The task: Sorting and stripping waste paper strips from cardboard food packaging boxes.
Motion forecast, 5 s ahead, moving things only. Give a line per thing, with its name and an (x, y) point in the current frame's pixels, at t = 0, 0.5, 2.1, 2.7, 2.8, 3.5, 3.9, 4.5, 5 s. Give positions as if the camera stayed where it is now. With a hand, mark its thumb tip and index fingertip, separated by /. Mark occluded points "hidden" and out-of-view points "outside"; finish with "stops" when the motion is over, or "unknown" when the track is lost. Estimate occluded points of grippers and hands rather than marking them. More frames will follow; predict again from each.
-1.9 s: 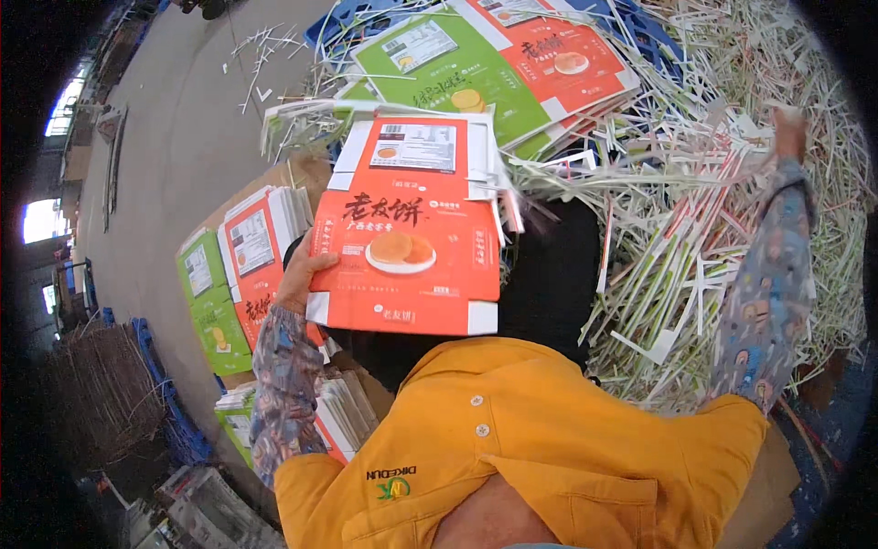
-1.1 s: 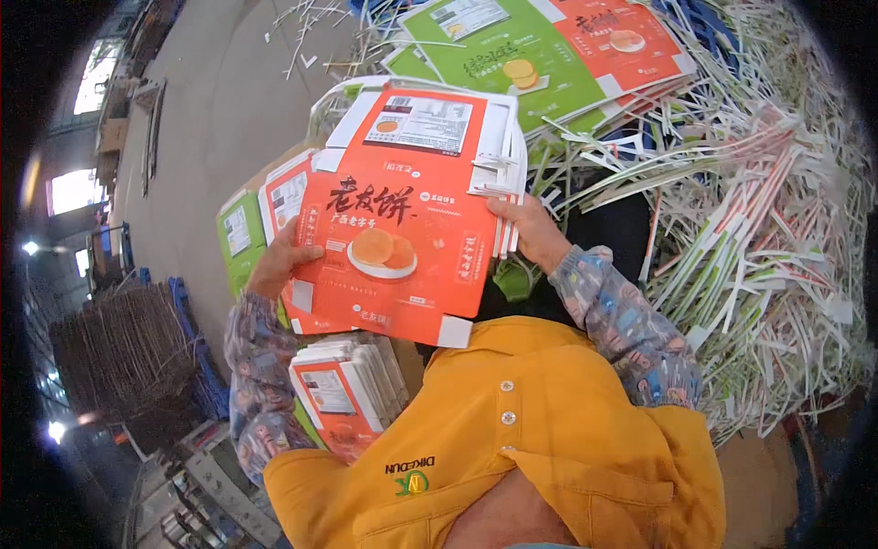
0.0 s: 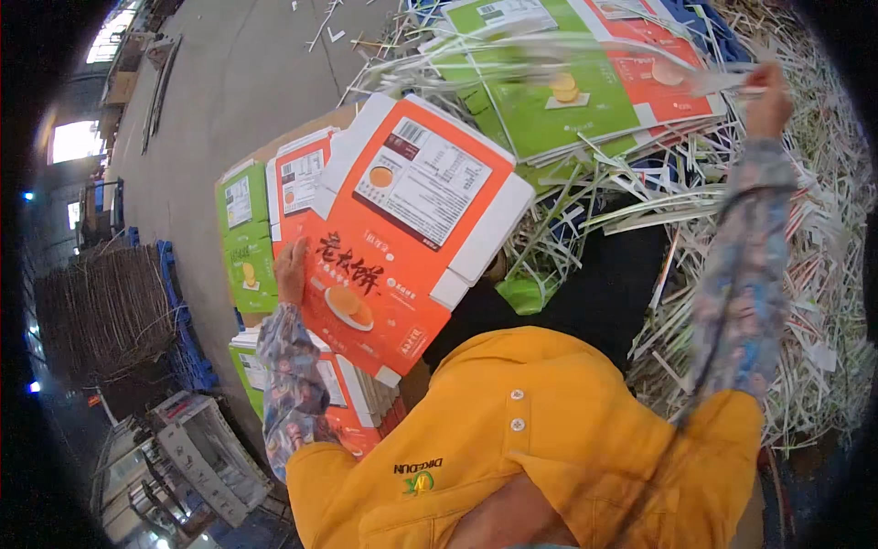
stack of orange box blanks: (395, 233) (385, 243) (358, 261) (254, 250) (289, 250) (305, 235) (310, 228) stops
bunch of white waste strips: (604, 58) (613, 92) hidden hidden hidden hidden hidden hidden hidden
left hand: (304, 238)/(307, 243) (292, 242)/(293, 253) (310, 322)/(299, 313) (303, 315)/(300, 309) (323, 303)/(321, 299) (334, 287)/(334, 291) (340, 293)/(327, 312) (337, 218)/(325, 211) (520, 149)/(512, 146)
right hand: (764, 78)/(762, 77) (631, 122)/(628, 117) (550, 109)/(554, 94) (238, 91)/(240, 76) (328, 104)/(334, 95) (528, 170)/(535, 170) (563, 169)/(570, 166) (674, 162)/(676, 142) (739, 290)/(743, 278)

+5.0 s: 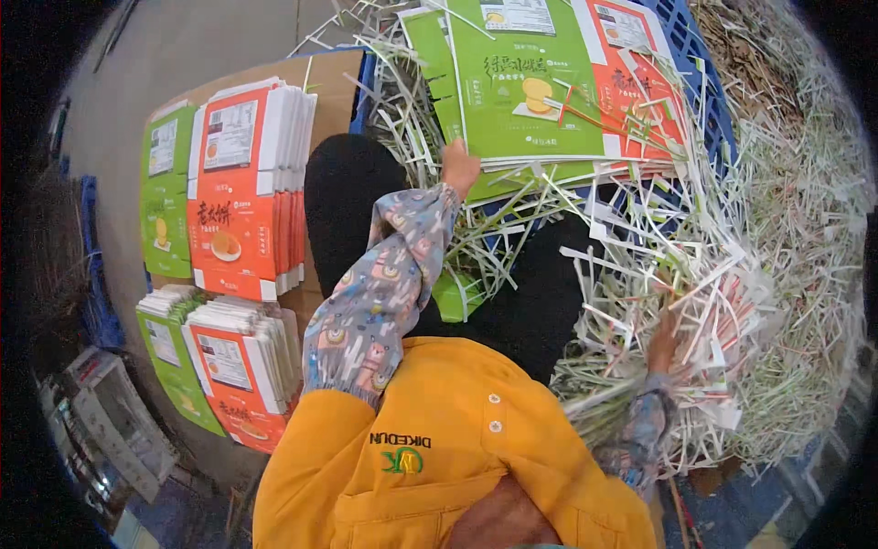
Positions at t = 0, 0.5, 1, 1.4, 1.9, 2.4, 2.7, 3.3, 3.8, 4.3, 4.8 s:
stack of green and orange printed sheets: (562, 75) (562, 75) (568, 69) (579, 66) (580, 66) (576, 68) (576, 66) (572, 68) (599, 68) (578, 163) (570, 152)
left hand: (480, 156)/(471, 150) (495, 155)/(480, 148) (497, 156)/(484, 144) (512, 143)/(506, 133) (496, 167)/(494, 162) (499, 145)/(510, 143) (490, 161)/(496, 159) (496, 152)/(499, 149) (450, 107)/(472, 112) (443, 112)/(430, 112) (432, 126)/(403, 123)
right hand: (655, 326)/(659, 316) (600, 260)/(602, 249) (532, 218)/(527, 217) (555, 153)/(538, 152) (564, 138)/(559, 134) (561, 155)/(555, 157) (562, 143)/(559, 139) (560, 150)/(554, 149) (599, 155)/(600, 139) (620, 280)/(614, 276) (614, 259)/(607, 249)

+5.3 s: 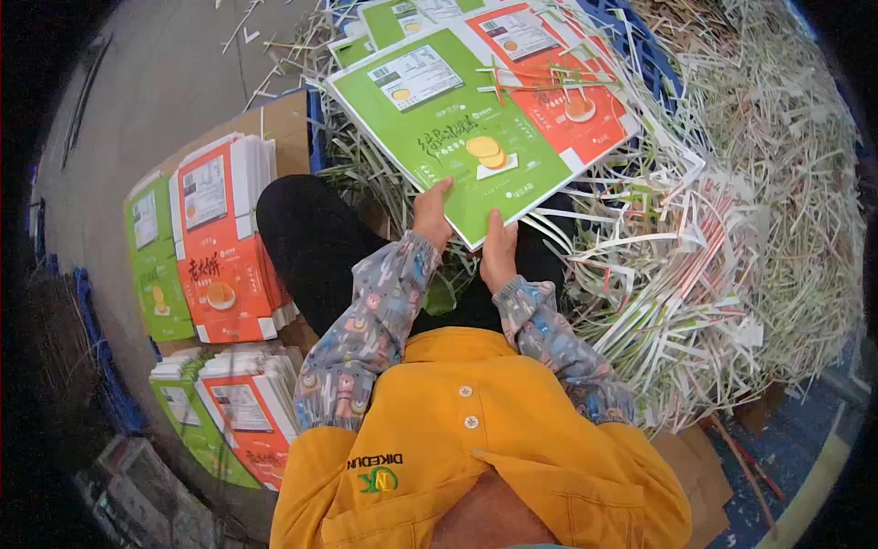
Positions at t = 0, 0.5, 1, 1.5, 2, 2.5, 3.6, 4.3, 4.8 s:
stack of green and orange printed sheets: (487, 110) (494, 115) (497, 119) (510, 126) (507, 125) (526, 113) (519, 132) (529, 146) (520, 150)
bunch of long white and green waste strips: hidden hidden hidden (483, 225) (500, 224) (603, 233) (580, 259) hidden hidden
bunch of green and white waste strips: hidden hidden hidden hidden hidden hidden (424, 202) (363, 181) (346, 156)
left hand: (448, 176)/(454, 175) (430, 180)/(429, 173) (420, 188)/(422, 182) (416, 172)/(424, 166) (431, 173)/(436, 168) (440, 154)/(445, 153) (473, 237)/(476, 244) (305, 192)/(306, 202) (261, 167)/(269, 168)
right hand: (497, 210)/(495, 205) (544, 187)/(524, 186) (533, 186)/(518, 191) (544, 199)/(536, 200) (552, 204)/(543, 199) (597, 255)/(598, 246) (529, 204)/(526, 197) (567, 221)/(562, 211) (564, 226)/(559, 216)

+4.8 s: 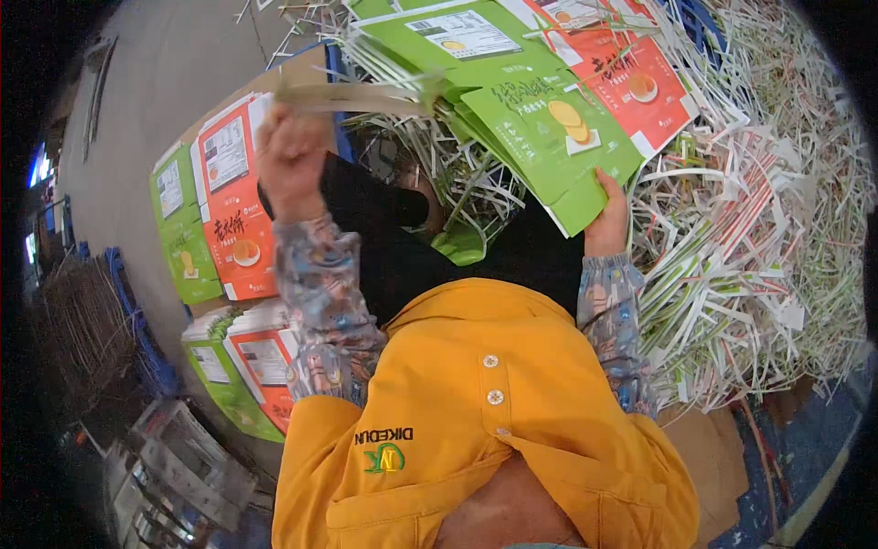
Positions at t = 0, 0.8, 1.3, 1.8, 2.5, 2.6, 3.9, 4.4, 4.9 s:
stack of green and orange printed sheets: (549, 89) (541, 81) (541, 80) (546, 77) (553, 75) (549, 73) (565, 113) (545, 110) (521, 97)
bunch of green and white waste strips: (357, 97) (379, 142) (379, 142) (366, 132) (409, 133) (403, 141) hidden hidden hidden
bunch of white edge strips: hidden hidden hidden hidden (439, 22) (433, 20) (427, 24) (428, 44) (415, 15)
left hand: (267, 118)/(275, 117) (500, 193)/(517, 164) (512, 198)/(525, 190) (378, 182)/(368, 179) (410, 103)/(408, 107) (393, 103)/(392, 109) (372, 23)/(369, 3) (441, 179)/(450, 193) (444, 172)/(441, 156)
right hand: (600, 170)/(594, 160) (593, 146)/(584, 138) (594, 146)/(586, 138) (632, 153)/(625, 140) (635, 165)/(622, 154) (634, 165)/(622, 155) (638, 223)/(625, 216) (616, 202)/(604, 192) (628, 181)/(624, 179)

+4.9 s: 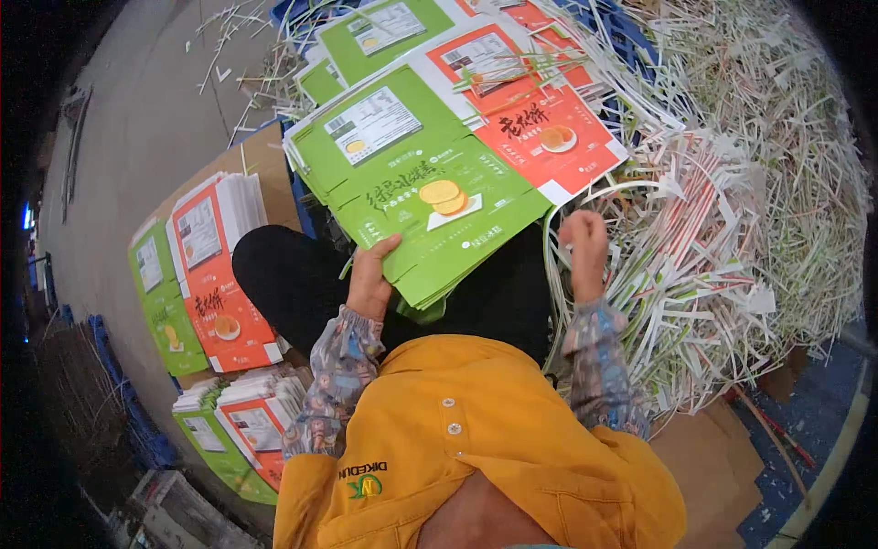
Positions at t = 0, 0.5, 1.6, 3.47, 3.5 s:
stack of green and orange printed sheets: (460, 158) (463, 149) (449, 145) (226, 192) (239, 187)
bunch of white edge strips: (357, 91) (353, 91) (330, 71) hidden hidden
left hand: (396, 238)/(393, 223) (376, 243)/(378, 233) (351, 223)/(355, 209) (164, 282)/(168, 247) (176, 263)/(175, 228)
right hand: (570, 219)/(567, 217) (587, 163)/(582, 158) (554, 161)/(568, 146) (445, 117)/(445, 108) (456, 111)/(446, 110)

